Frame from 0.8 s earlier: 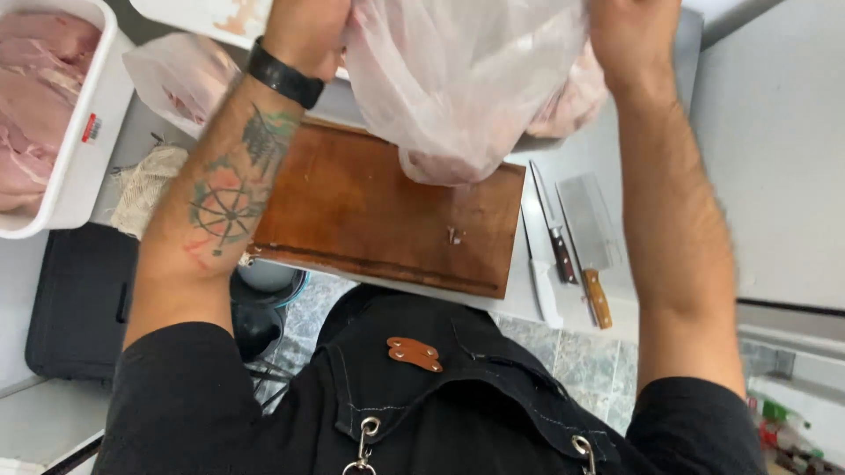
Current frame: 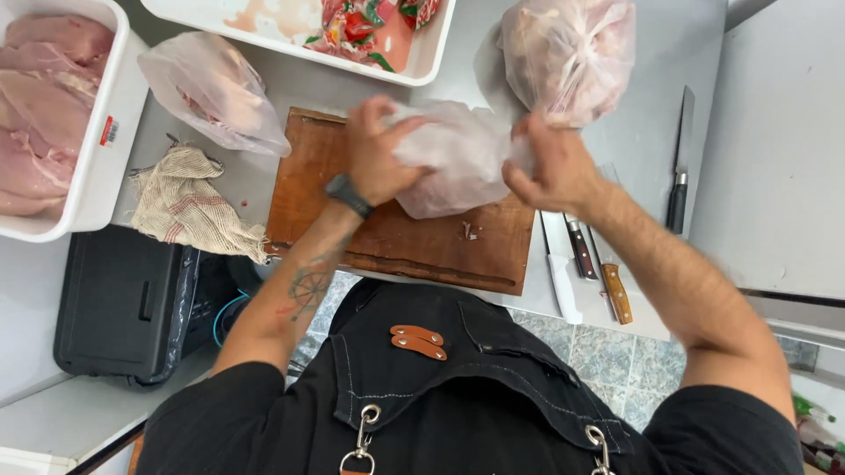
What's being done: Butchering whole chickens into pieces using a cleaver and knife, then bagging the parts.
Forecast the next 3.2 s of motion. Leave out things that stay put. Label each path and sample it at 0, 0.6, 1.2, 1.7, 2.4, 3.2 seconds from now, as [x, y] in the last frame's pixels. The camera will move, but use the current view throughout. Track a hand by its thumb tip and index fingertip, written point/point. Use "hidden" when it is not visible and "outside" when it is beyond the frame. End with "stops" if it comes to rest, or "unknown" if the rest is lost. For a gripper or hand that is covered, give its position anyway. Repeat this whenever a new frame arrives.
small translucent plastic bag of chicken pieces: [453, 158] [472, 158] [468, 162] [469, 157] [474, 178] [465, 181]
left hand: [446, 174]/[424, 124] [472, 185]/[468, 149] [453, 197]/[448, 100] [475, 196]/[455, 174] [476, 143]/[474, 129] [457, 187]/[462, 187]
right hand: [505, 171]/[512, 142] [503, 187]/[504, 145] [521, 205]/[529, 115] [511, 172]/[497, 119] [456, 250]/[463, 249] [476, 171]/[486, 143]

